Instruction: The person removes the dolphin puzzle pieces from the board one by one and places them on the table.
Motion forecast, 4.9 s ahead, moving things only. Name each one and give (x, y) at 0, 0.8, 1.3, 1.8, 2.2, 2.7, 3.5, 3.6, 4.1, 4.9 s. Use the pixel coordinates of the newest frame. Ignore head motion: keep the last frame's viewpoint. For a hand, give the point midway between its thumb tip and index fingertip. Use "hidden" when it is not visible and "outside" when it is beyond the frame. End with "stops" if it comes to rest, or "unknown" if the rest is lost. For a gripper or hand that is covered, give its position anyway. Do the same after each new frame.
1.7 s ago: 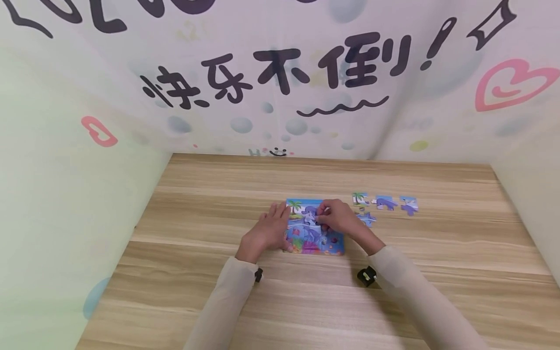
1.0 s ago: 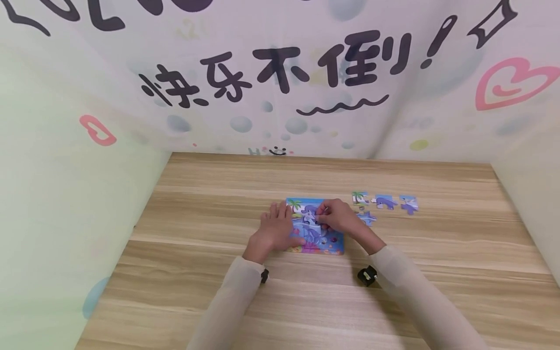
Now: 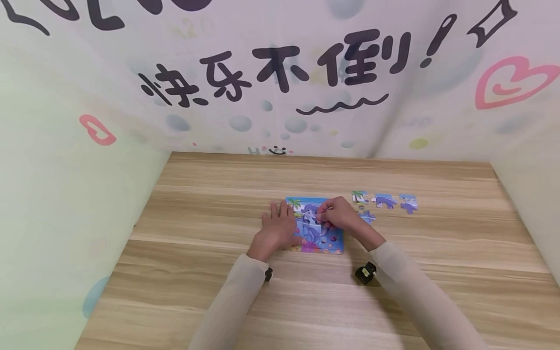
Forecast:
blue dolphin-body puzzle piece: (311, 218) (310, 217) (311, 216) (334, 218) (349, 219) (367, 221) (386, 221) stops
right hand: (317, 218) (316, 216) (318, 212) (339, 211) (352, 212) (370, 215) (388, 217) stops

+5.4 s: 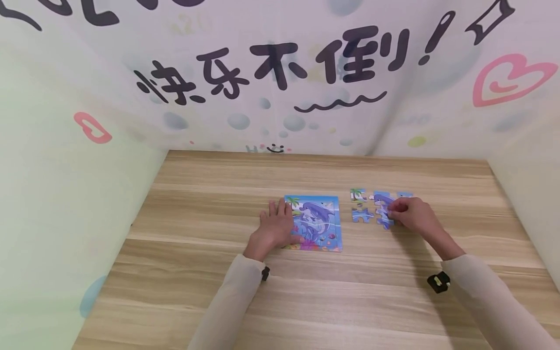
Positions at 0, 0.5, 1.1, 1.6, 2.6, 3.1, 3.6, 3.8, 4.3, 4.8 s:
blue sea puzzle edge piece: (330, 221) (330, 221) (330, 221) (330, 221) (328, 220) (327, 219) (326, 218) (325, 217) (327, 217) (343, 216)
right hand: (387, 213) (383, 211) (348, 211) (330, 219) (328, 220) (328, 219) (327, 219) (328, 216) (333, 211) (349, 211)

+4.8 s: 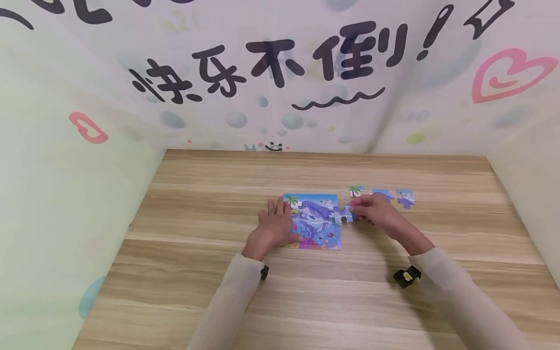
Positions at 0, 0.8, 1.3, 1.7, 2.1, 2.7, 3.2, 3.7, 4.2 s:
blue sea puzzle edge piece: (342, 214) (371, 214) (392, 215) (404, 216) stops
right hand: (348, 209) (378, 210) (397, 211) (411, 211) (414, 212) (414, 213) (411, 211) (373, 207) (335, 211)

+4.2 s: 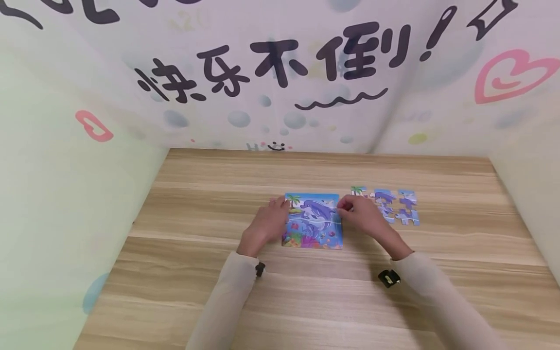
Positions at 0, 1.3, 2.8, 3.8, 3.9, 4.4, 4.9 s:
green and orange coral puzzle corner piece: (293, 238) (294, 238) (295, 228) (295, 220) (296, 220) (309, 220) (334, 225)
left hand: (288, 210) (289, 224) unknown
right hand: (337, 211) (298, 233) (297, 221) (300, 211) (301, 210) (314, 210) (339, 218)

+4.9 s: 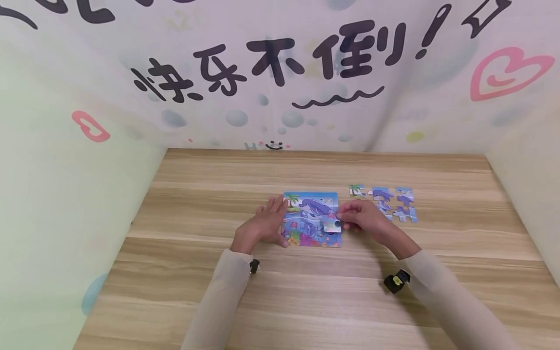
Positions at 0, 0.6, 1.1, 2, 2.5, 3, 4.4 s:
green and orange coral puzzle corner piece: (332, 224) (352, 230) (362, 232) stops
right hand: (337, 216) (357, 222) (367, 225) (366, 225) (351, 226) (331, 228) (314, 232)

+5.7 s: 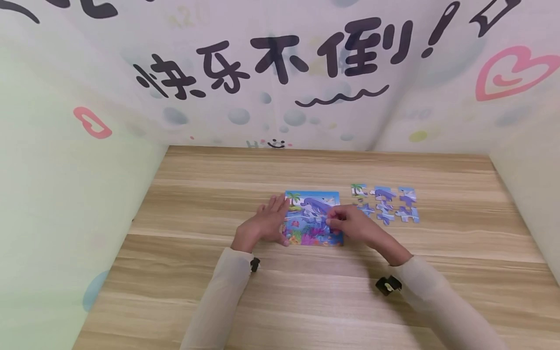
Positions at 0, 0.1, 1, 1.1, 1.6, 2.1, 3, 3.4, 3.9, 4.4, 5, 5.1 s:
pink coral puzzle edge piece: (318, 232) (322, 230) (351, 227) (354, 226) (368, 229) (378, 231) (384, 232) stops
right hand: (327, 223) (330, 223) (358, 223) (362, 223) (375, 225) (384, 228) (392, 229) (392, 229) (395, 231) stops

